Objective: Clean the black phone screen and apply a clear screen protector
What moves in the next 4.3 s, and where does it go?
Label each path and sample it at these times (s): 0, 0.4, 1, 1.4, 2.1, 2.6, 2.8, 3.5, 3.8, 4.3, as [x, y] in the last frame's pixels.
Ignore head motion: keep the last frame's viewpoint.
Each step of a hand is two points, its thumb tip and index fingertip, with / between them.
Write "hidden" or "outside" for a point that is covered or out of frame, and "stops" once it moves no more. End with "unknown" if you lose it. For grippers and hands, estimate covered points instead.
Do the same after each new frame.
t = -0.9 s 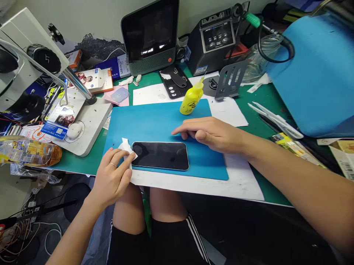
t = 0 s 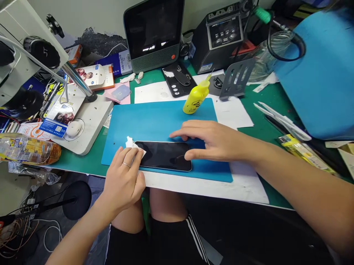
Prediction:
white cleaning wipe: [133, 148] [132, 149] [132, 147] [130, 147] [131, 144] [130, 143] [131, 137] [134, 137] [136, 140] [131, 144]
left hand: [138, 174]/[146, 153] [138, 172]/[145, 149] [135, 166]/[142, 146] [134, 168]/[140, 148] [134, 162]/[138, 144] [138, 163]/[143, 142] [139, 160]/[143, 139] [140, 163]/[145, 143] [139, 158]/[142, 142] [137, 163]/[141, 145]
right hand: [181, 158]/[170, 140] [183, 161]/[169, 141] [185, 161]/[168, 141] [185, 162]/[167, 141] [185, 161]/[166, 141] [180, 162]/[163, 137] [181, 159]/[163, 136] [190, 156]/[163, 135] stops

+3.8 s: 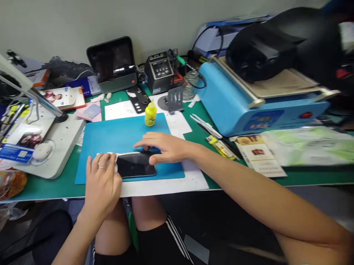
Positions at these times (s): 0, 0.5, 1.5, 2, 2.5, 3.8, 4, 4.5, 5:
white cleaning wipe: [108, 157] [103, 161] [105, 158] [108, 162] [111, 159] [123, 166] [122, 159] [129, 164] [132, 163]
left hand: [112, 173]/[114, 157] [110, 179]/[114, 160] [113, 175]/[117, 159] [117, 180]/[121, 160] [125, 179]/[128, 160] [139, 184]/[140, 161] [143, 180]/[143, 159] [148, 184]/[148, 160] [151, 184]/[151, 160]
right hand: [147, 164]/[132, 149] [147, 165]/[132, 150] [149, 163]/[132, 151] [149, 164]/[131, 151] [151, 159]/[131, 150] [155, 150]/[131, 149] stops

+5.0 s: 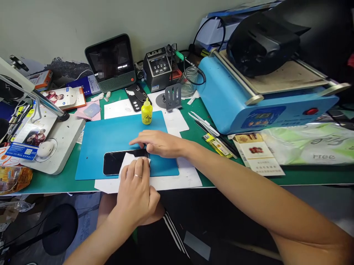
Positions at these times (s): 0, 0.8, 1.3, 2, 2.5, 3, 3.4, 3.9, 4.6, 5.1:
white cleaning wipe: [130, 160] [123, 163] [130, 157] [126, 162] [111, 156] [114, 157] [121, 153] [136, 165] [107, 159] [102, 165]
left hand: [147, 180]/[148, 158] [136, 186]/[142, 163] [143, 181]/[148, 159] [139, 179]/[145, 163] [129, 175]/[128, 157] [134, 174]/[129, 156] [141, 171]/[134, 151] [160, 192]/[150, 165] [136, 177]/[118, 156] [131, 181]/[116, 159]

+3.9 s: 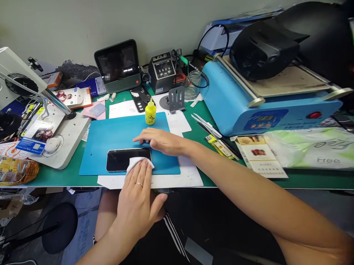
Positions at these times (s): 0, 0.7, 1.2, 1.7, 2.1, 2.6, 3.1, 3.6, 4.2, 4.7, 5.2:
white cleaning wipe: [138, 163] [110, 155] [106, 162] [106, 165] [107, 160] [116, 159] [118, 159] [132, 157] [135, 161] [136, 157] [131, 164]
left hand: [161, 189]/[152, 163] [138, 174]/[121, 153] [133, 177]/[119, 156] [135, 189]/[121, 164] [139, 193]/[122, 161] [141, 192]/[133, 164] [135, 187]/[132, 164] [153, 185]/[151, 162] [148, 190]/[151, 167] [147, 185]/[151, 164] [139, 190]/[148, 168]

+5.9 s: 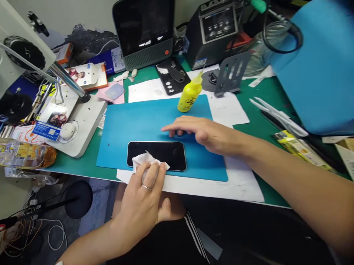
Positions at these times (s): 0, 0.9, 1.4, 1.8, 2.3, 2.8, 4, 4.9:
white cleaning wipe: [147, 161] [125, 143] [125, 145] [139, 143] [142, 140] [170, 148] [157, 146] [116, 142]
left hand: [161, 193]/[165, 165] [137, 168]/[140, 146] [134, 166]/[138, 145] [152, 166]/[156, 144] [156, 165]/[157, 142] [185, 179]/[187, 150] [170, 178]/[173, 151] [122, 150]/[122, 135]
right hand: [200, 135]/[160, 133] [197, 134]/[159, 133] [199, 134]/[159, 134] [199, 136]/[158, 134] [200, 135]/[158, 133] [205, 133]/[159, 132] [204, 137]/[159, 130] [163, 157]/[157, 136]

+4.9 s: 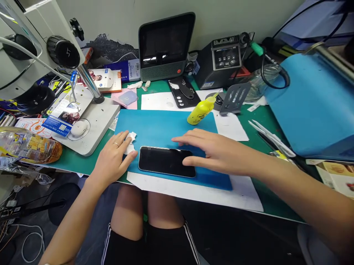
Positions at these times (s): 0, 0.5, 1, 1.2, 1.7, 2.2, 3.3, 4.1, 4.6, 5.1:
white cleaning wipe: [131, 142] [134, 147] hidden hidden hidden hidden hidden hidden hidden [135, 147]
black smartphone: [167, 162] [154, 159] [183, 150] [183, 150] [183, 152] [184, 153] [186, 155] [186, 155] [184, 155] [182, 162]
clear screen protector: hidden hidden hidden hidden hidden hidden [186, 152] [188, 152] [223, 130] [194, 124]
left hand: [136, 151]/[135, 136] [149, 175]/[147, 138] [178, 171]/[186, 124] [176, 171]/[178, 133] [180, 172]/[182, 135] [181, 175]/[184, 137] [182, 178]/[183, 142] [182, 177]/[185, 142] [169, 174]/[168, 142] [148, 155]/[147, 137]
right hand: [180, 160]/[169, 142] [145, 172]/[149, 157] [169, 160]/[170, 130] [171, 160]/[170, 131] [170, 162]/[171, 134] [171, 162]/[171, 137] [172, 166]/[177, 142] [173, 166]/[179, 143] [206, 156]/[208, 98] [187, 148]/[220, 100]

